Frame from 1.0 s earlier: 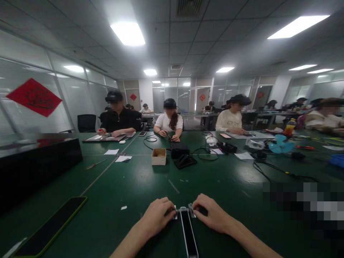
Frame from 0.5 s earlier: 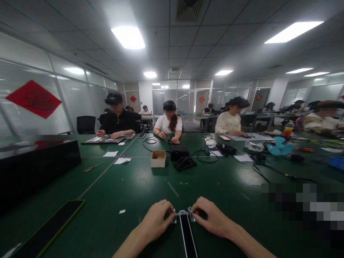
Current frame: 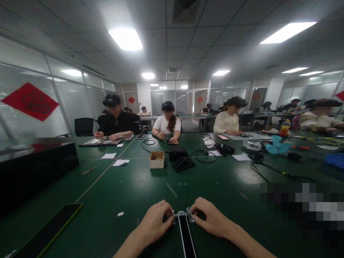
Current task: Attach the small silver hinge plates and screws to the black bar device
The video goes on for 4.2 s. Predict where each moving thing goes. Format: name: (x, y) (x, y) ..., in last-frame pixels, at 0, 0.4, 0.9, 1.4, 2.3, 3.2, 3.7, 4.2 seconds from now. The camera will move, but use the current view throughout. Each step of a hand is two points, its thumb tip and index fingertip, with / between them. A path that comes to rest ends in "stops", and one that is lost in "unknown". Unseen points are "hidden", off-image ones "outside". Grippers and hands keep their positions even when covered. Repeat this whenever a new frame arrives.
black bar device with silver frame: (186, 237) (186, 237) (187, 242) (202, 208) hidden hidden hidden hidden
small silver hinge plate: (190, 215) (191, 215) (190, 216) (194, 195) hidden hidden hidden hidden
small silver hinge plate: (173, 218) (172, 217) (172, 219) (186, 204) (226, 173) stops
left hand: (172, 218)/(173, 217) (172, 219)/(173, 217) (170, 210)/(169, 212) (165, 208)/(165, 209) (166, 213)/(166, 213) stops
right hand: (194, 217)/(192, 216) (194, 217)/(192, 217) (190, 214)/(193, 214) (203, 210)/(205, 206) (228, 172)/(228, 172) (229, 171)/(227, 170) unknown

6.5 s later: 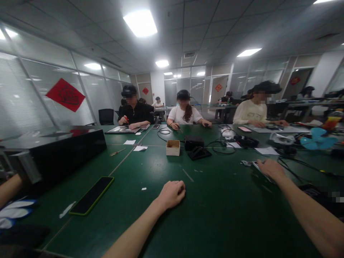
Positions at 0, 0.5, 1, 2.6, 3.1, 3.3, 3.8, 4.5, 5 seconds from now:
black bar device with silver frame: (262, 171) (261, 171) hidden (265, 170) (251, 175) (245, 177) (230, 182) (203, 208) (196, 210)
left hand: (184, 192)/(184, 191) (183, 191)/(184, 191) (183, 192)/(183, 191) (184, 191)/(184, 192) (184, 191)/(184, 191) (184, 191)/(184, 192) (184, 192)/(184, 192) (190, 195)/(189, 193) (188, 191)/(189, 192)

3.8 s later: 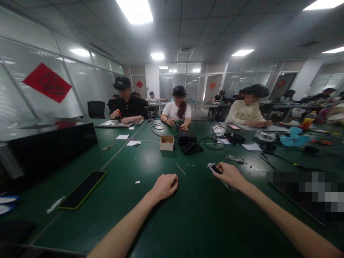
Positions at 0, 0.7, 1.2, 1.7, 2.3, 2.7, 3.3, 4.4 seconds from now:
black bar device with silver frame: (219, 174) (194, 198) (187, 200) stops
small silver hinge plate: (231, 158) (231, 158) (231, 158) (231, 158) hidden hidden (205, 176) (205, 176)
bunch of small screws and washers: (241, 162) (241, 162) (241, 162) (241, 162) hidden hidden (209, 180) (212, 181)
right hand: (214, 172)/(217, 172) (192, 184)/(188, 180) (191, 185)/(191, 185) (219, 165)/(224, 160) (225, 155)/(232, 153) (220, 162)/(220, 158) (202, 179)/(203, 171) (219, 178)/(216, 177)

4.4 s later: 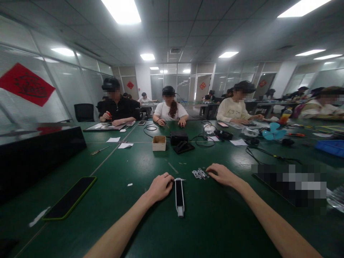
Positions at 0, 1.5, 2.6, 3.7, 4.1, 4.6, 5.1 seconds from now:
right hand: (209, 173)/(206, 173) (208, 172)/(208, 173) (188, 180)/(187, 182) (187, 182)/(185, 183) stops

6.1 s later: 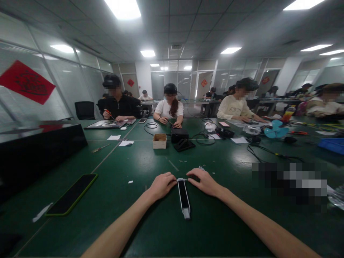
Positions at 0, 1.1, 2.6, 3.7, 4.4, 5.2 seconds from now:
small silver hinge plate: (201, 170) (201, 170) hidden (199, 164) (201, 160) (220, 164)
small silver hinge plate: (195, 171) (195, 171) hidden (197, 168) (199, 163) (217, 166)
right hand: (190, 179)/(187, 176) (210, 172)/(211, 174) (192, 178)/(189, 175) (201, 165)/(200, 166) (202, 163)/(201, 163) (222, 163)/(221, 164)

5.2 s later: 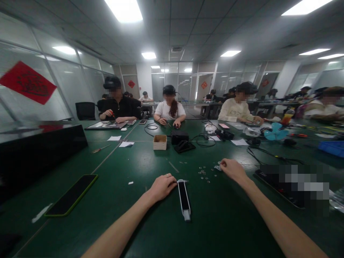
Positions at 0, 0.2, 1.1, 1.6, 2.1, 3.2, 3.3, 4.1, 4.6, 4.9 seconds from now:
right hand: (222, 165)/(221, 166) (221, 166)/(220, 167) (206, 171)/(204, 171) (214, 169)/(213, 171) (210, 169)/(207, 169) (191, 180)/(189, 180) (190, 180)/(188, 180) (190, 182)/(187, 181) (188, 183)/(186, 181) (190, 181)/(188, 177)

